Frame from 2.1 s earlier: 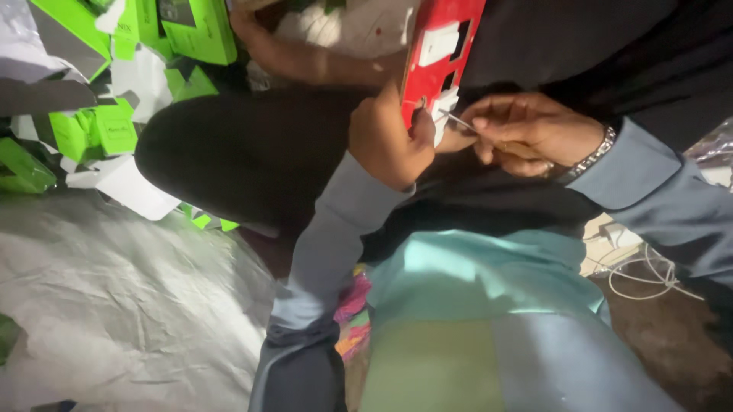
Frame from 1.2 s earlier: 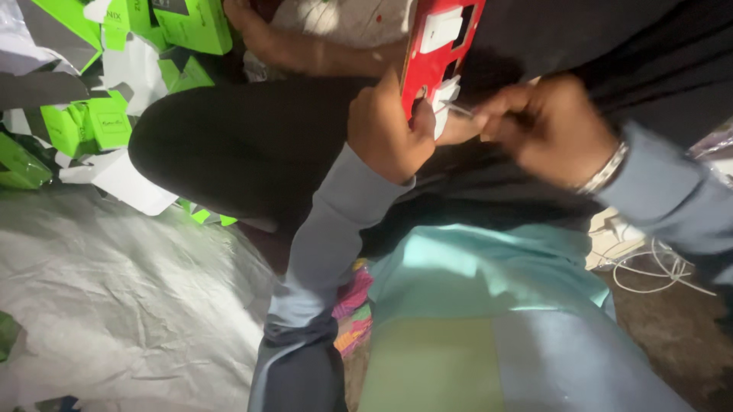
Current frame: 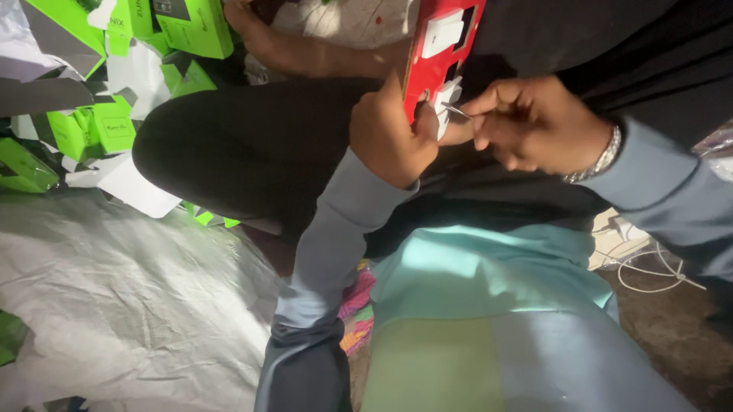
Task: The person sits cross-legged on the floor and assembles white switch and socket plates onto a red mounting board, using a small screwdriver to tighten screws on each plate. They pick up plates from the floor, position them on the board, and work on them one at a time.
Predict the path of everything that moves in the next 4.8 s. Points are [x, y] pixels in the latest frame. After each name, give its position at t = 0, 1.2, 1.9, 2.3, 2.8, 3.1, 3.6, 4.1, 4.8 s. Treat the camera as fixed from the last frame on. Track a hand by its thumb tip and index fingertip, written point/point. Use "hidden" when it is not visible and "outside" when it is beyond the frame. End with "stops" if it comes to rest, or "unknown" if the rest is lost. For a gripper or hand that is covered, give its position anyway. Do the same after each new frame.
red mounting board with white switches: [441, 55] [373, 41] [391, 25] [384, 34] [382, 30] [381, 29] [386, 22] [404, 20] [407, 11]
left hand: [428, 105]/[423, 75] [342, 48]/outside [376, 14]/outside [372, 23]/outside [367, 14]/outside [369, 14]/outside [375, 17]/outside [408, 0]/outside outside
right hand: [481, 127]/[464, 121] outside outside outside outside outside outside [445, 42]/[448, 35] [417, 52]/[418, 37]

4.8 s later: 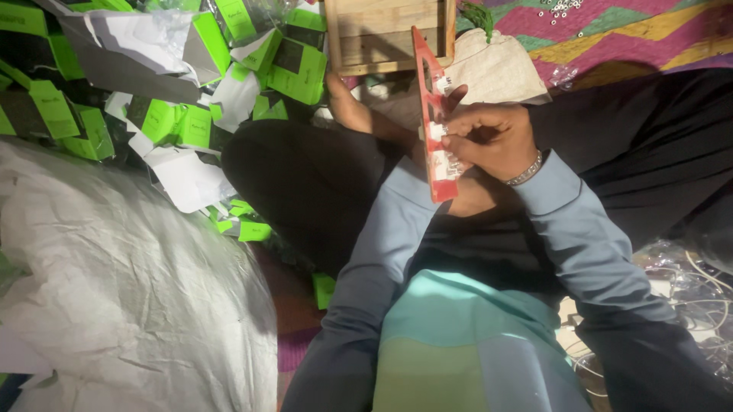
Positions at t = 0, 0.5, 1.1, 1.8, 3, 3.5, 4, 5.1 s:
red mounting board with white switches: [434, 117] [433, 116] [436, 124] [421, 122] [414, 135] [416, 139] [416, 138] [427, 133]
left hand: [445, 106]/[462, 85] [441, 103]/[461, 84] [433, 99]/[456, 77] [391, 92]/[406, 48] [396, 120]/[444, 92] [406, 116]/[453, 92] [412, 113]/[455, 86] [436, 133]/[440, 93]
right hand: [447, 141]/[450, 131] [446, 140]/[451, 128] [447, 136]/[450, 135] [438, 141]/[436, 140] [461, 162]/[432, 143] [457, 159]/[439, 152] [436, 175]/[428, 143] [438, 179]/[437, 147]

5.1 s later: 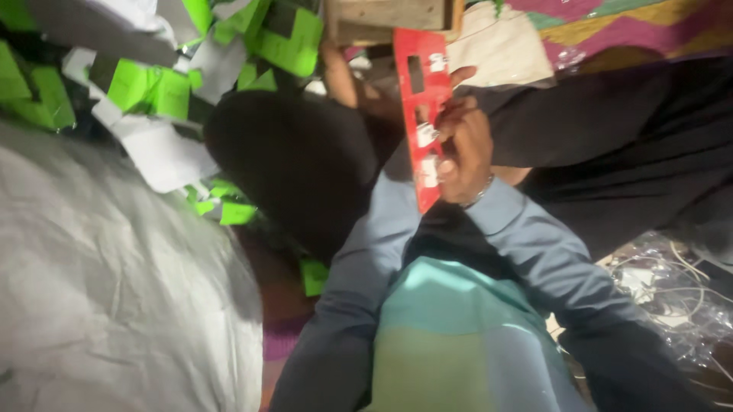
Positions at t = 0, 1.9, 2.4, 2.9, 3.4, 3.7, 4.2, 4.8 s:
red mounting board with white switches: [425, 114] [473, 126] [474, 125] [481, 124] [480, 124] [481, 123] [479, 129] [464, 133]
left hand: [434, 114]/[439, 72] [486, 164]/[483, 136] [489, 166]/[493, 136] [517, 178]/[503, 135] [498, 187]/[500, 140] [497, 197]/[500, 136] [453, 126]/[432, 90] [441, 106]/[433, 86]

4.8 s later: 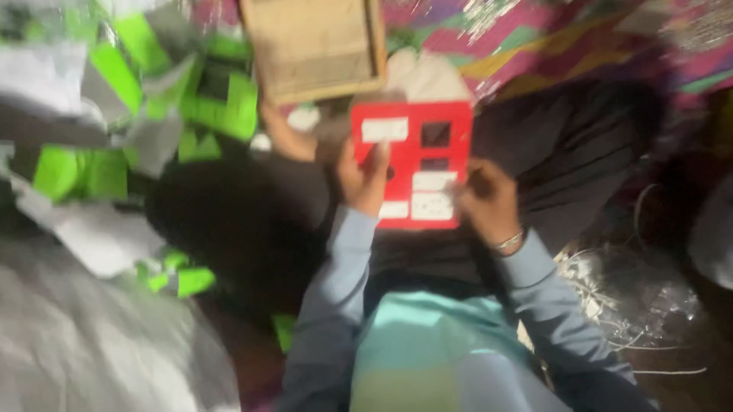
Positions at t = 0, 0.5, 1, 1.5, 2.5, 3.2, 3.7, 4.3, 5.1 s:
red mounting board with white switches: [410, 164] [414, 153] [414, 151] [417, 138] [383, 130] [385, 122] [395, 118] [404, 104] [401, 99]
left hand: [384, 143]/[373, 125] [454, 204]/[421, 149] [441, 188]/[430, 154] [428, 169]/[421, 136] [372, 161]/[369, 120] [364, 156]/[361, 119] [376, 148]/[372, 112] [390, 142]/[387, 110] [391, 145]/[382, 107]
right hand: [450, 185]/[457, 164] [442, 168]/[441, 153] [439, 154]/[430, 141] [433, 142]/[425, 121] [387, 165]/[390, 117] [452, 9]/[464, 8] [476, 3]/[478, 11] [402, 119]/[403, 105] [403, 115]/[404, 110]

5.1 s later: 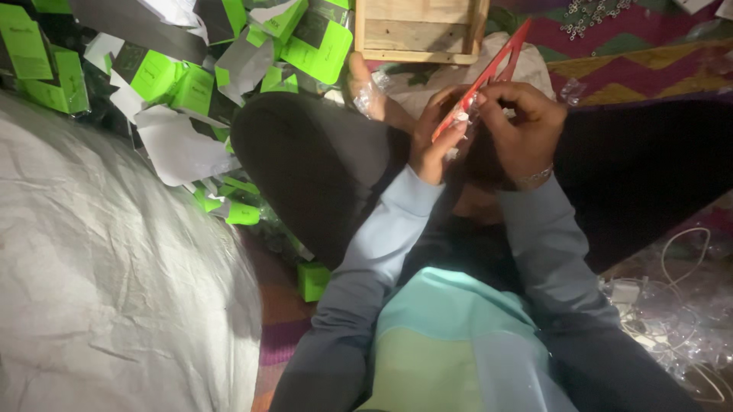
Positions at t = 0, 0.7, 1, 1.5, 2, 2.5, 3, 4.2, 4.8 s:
red mounting board with white switches: [481, 82] [480, 90] [480, 88] [489, 88] [490, 88] [491, 85] [490, 86] [495, 90] [495, 91]
left hand: [458, 127]/[458, 88] [461, 129]/[464, 89] [461, 125]/[462, 88] [468, 133]/[470, 94] [470, 135]/[477, 97] [469, 131]/[469, 91] [469, 130]/[468, 90] [473, 135]/[472, 93] [474, 139]/[475, 97]
right hand: [482, 98]/[484, 92] [479, 101]/[485, 92] [479, 100]/[484, 89] [499, 84]/[501, 82] [507, 87]/[504, 87] [506, 108]/[499, 95] [499, 108]/[497, 96] [491, 118]/[507, 98] [500, 116]/[510, 100]

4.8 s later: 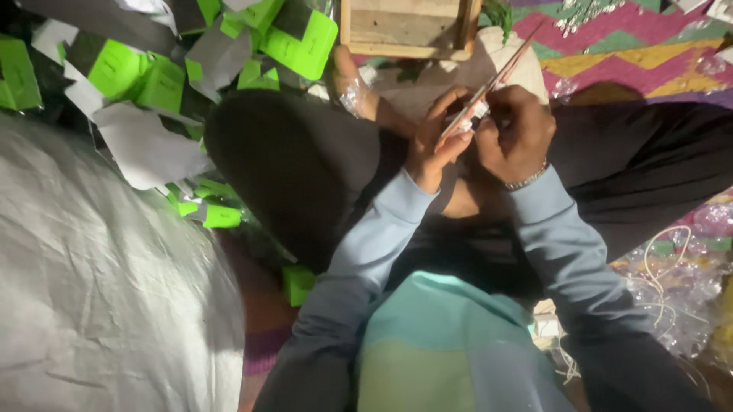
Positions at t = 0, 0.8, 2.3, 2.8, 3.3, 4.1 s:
red mounting board with white switches: [487, 88] [493, 86] [446, 97] [450, 100] [451, 99] [454, 145]
left hand: [465, 138]/[466, 93] [468, 139]/[468, 92] [428, 126]/[438, 87] [431, 129]/[444, 92] [432, 129]/[443, 88] [455, 163]/[459, 121]
right hand: [492, 115]/[502, 99] [499, 109]/[498, 95] [450, 114]/[458, 87] [449, 119]/[457, 97] [447, 114]/[453, 93] [551, 49]/[560, 22]

